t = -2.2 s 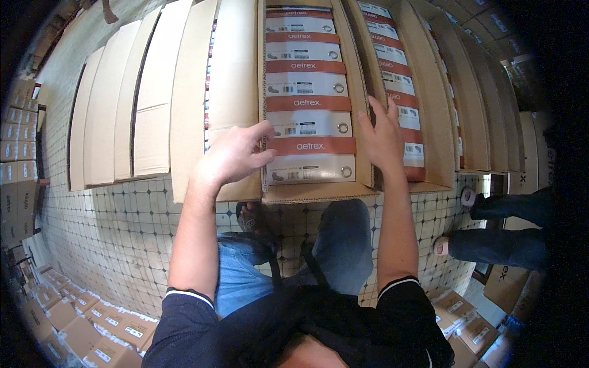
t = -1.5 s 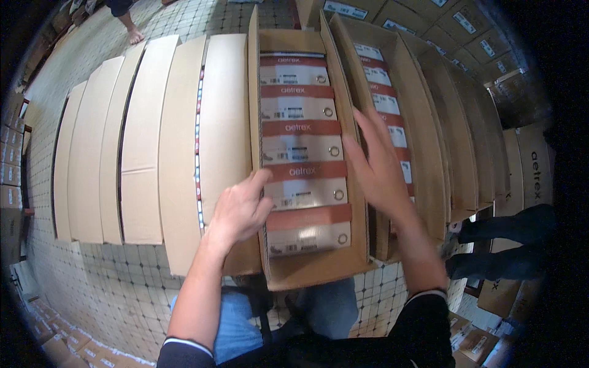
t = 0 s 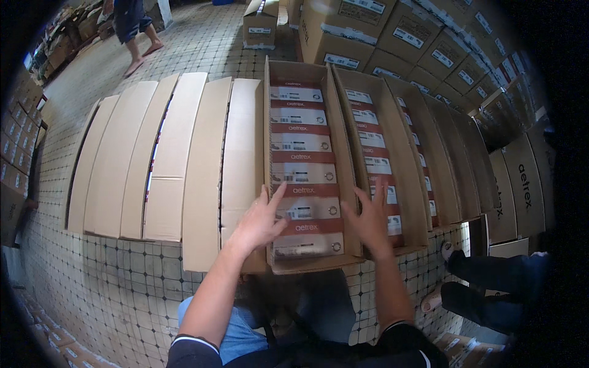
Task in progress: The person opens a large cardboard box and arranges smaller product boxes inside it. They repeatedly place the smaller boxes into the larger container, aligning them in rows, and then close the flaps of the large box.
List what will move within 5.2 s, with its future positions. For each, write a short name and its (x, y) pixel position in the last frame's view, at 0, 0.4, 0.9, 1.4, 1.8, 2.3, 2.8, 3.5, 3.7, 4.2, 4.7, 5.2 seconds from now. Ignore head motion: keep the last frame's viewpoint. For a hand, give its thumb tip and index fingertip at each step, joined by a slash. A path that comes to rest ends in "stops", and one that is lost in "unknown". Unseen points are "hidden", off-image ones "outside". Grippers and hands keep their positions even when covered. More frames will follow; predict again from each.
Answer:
long cardboard carton of shoe boxes: (304, 166) (312, 178) (311, 183) (307, 178) (307, 177) (306, 178) (306, 177) (305, 177) (307, 178) (306, 175) (304, 170) (303, 171)
left hand: (287, 216)/(280, 183) (264, 232)/(252, 208) (248, 273)/(236, 247) (231, 249)/(226, 230) (224, 238)/(219, 218) (225, 267)/(212, 234) (226, 272)/(218, 237) (194, 257)/(194, 239) (194, 255)/(194, 242) (199, 227)/(200, 207) (205, 211)/(214, 192) (217, 210)/(226, 197)
right hand: (346, 203)/(358, 185) (352, 210)/(358, 196) (350, 207)/(356, 192) (354, 209)/(360, 193) (355, 209)/(361, 193) (355, 210)/(361, 193) (355, 209)/(361, 193) (356, 210)/(362, 193) (357, 211)/(362, 194) (355, 219)/(368, 205) (363, 227)/(372, 216) (365, 224)/(373, 212)

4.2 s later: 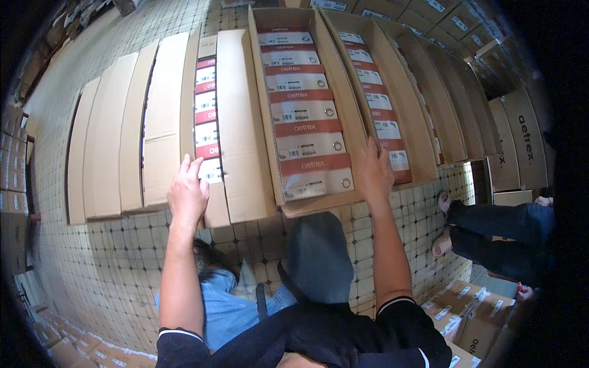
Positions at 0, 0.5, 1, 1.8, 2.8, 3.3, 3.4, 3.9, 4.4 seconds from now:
long cardboard carton of shoe boxes: (306, 110) (311, 117) (309, 112) (311, 120) (324, 107) stops
long cardboard carton of shoe boxes: (222, 126) (212, 110) (215, 120) (220, 133) (203, 127) (207, 114) stops
left hand: (200, 180)/(198, 159) (204, 162)/(211, 141) (216, 160)/(224, 145) (200, 196)/(198, 190) (141, 145)/(146, 141) (134, 111)/(142, 105) (136, 113)/(142, 106) (195, 170)/(188, 156) (176, 164)/(178, 158)
right hand: (362, 153)/(373, 138) (371, 161)/(378, 150) (372, 158)/(380, 146) (377, 153)/(384, 146) (272, 149)/(264, 136) (274, 116)/(260, 95) (274, 115)/(260, 95) (251, 209)/(243, 195) (202, 177)/(209, 160)

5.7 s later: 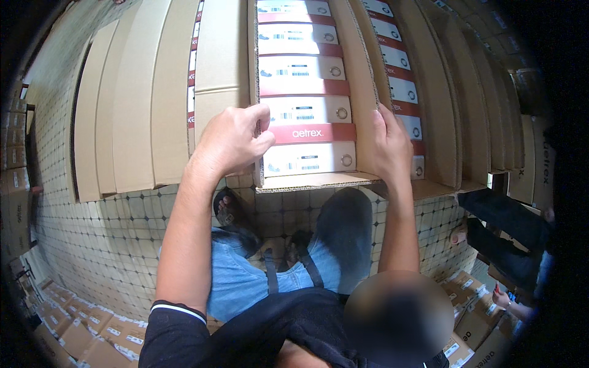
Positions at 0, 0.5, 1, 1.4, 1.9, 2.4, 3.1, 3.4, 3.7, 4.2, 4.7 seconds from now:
long cardboard carton of shoe boxes: (304, 87) (305, 73) (305, 68) (305, 68) (297, 62) (285, 50) (295, 48) (297, 54) (303, 57) stops
long cardboard carton with creased flap: (195, 83) (195, 83) (195, 83) (195, 83) (195, 83) (195, 83) (195, 83) (195, 83) (195, 83) (195, 83) (206, 69)
left hand: (263, 131)/(260, 123) (270, 106)/(265, 70) (272, 102)/(265, 60) (271, 81)/(248, 52) (258, 70)/(252, 56) (265, 76)/(257, 59) (264, 74)/(254, 60) (269, 69)/(250, 63) (245, 81)/(237, 69) (186, 134)/(180, 120) (212, 96)/(210, 86)
right hand: (377, 112)/(379, 104) (378, 114)/(380, 107) (371, 117)/(379, 111) (370, 119)/(378, 114) (344, 30)/(347, 24) outside outside (329, 93)/(330, 88) (217, 223)/(209, 206) (213, 204)/(205, 179) (199, 175)/(208, 144)

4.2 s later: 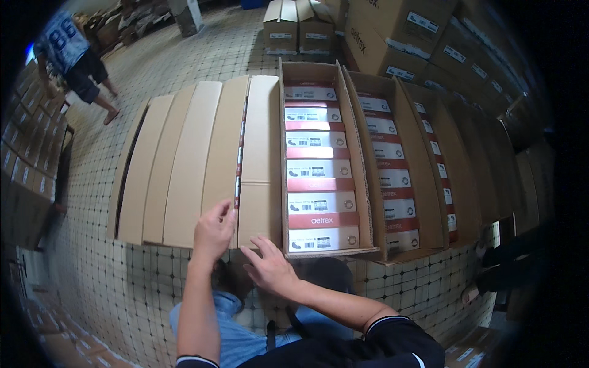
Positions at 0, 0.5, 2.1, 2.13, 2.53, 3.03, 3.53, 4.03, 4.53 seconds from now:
left hand: (237, 211)/(232, 200) (255, 187)/(254, 179) (195, 218)/(193, 214) (190, 210)/(190, 208) (186, 166)/(188, 164) (186, 157)/(187, 156) (189, 171)/(186, 154) (212, 199)/(213, 188) (201, 201)/(203, 194)
right hand: (247, 266)/(244, 246) (235, 245)/(245, 222) (278, 216)/(279, 220) (279, 206)/(281, 209) (270, 32)/(268, 25) (278, 153)/(280, 135) (285, 164)/(283, 149) (273, 214)/(270, 197) (228, 210)/(244, 199)

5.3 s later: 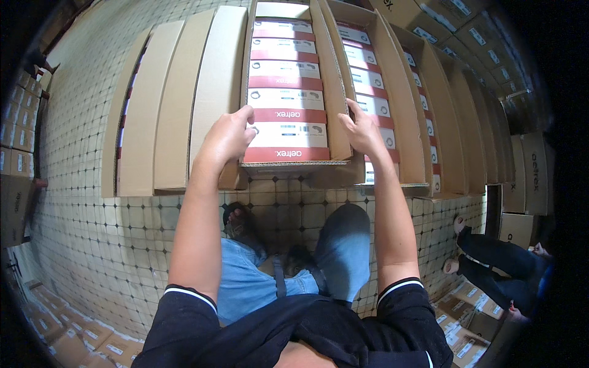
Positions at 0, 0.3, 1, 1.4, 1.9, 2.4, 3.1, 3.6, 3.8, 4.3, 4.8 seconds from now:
left hand: (250, 128)/(248, 122) (253, 130)/(250, 123) (255, 130)/(251, 125) (254, 125)/(253, 119) (251, 146)/(249, 136) (260, 125)/(256, 107) (243, 123)/(245, 110) stops
right hand: (340, 113)/(350, 99) (342, 115)/(347, 100) (342, 115)/(347, 98) (341, 114)/(345, 105) (344, 137)/(350, 148) (341, 141)/(350, 141) (300, 9)/(300, 21) outside/(289, 5) (304, 19)/(291, 32) (300, 9)/(288, 23) outside/(296, 5)

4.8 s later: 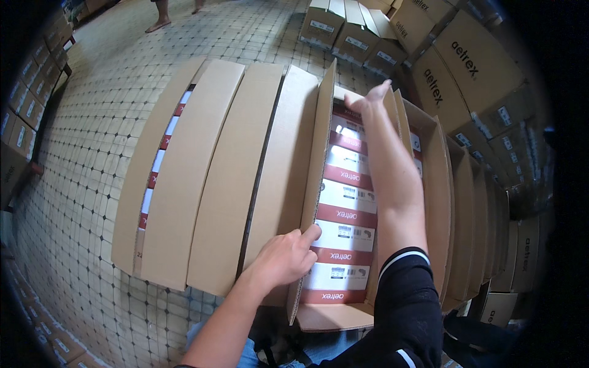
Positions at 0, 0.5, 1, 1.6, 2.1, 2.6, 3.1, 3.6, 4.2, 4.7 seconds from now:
long cardboard carton with creased flap: (346, 198) (357, 205) (363, 215) (366, 225) (354, 218) (351, 204) (353, 206) (347, 272) stops
long cardboard carton of shoe boxes: (259, 175) (259, 175) (259, 175) (259, 175) (259, 175) (259, 175) (259, 175) (259, 175) (256, 199) (258, 190)
left hand: (309, 251)/(309, 235) (309, 247)/(310, 232) (314, 245)/(305, 215) (232, 306)/(221, 285) (244, 306)/(236, 287) (227, 225)/(218, 196) (230, 255)/(223, 217) (222, 284)/(226, 242) (200, 262)/(194, 250) (162, 203)/(171, 194)
right hand: (391, 81)/(367, 91) (378, 128)/(373, 128) (379, 261)/(386, 248) (383, 256)/(386, 239) (391, 258)/(391, 246) (392, 274)/(396, 256) (391, 270)/(396, 254) (256, 296)/(269, 276) (295, 299)/(294, 296) (343, 230)/(341, 216)

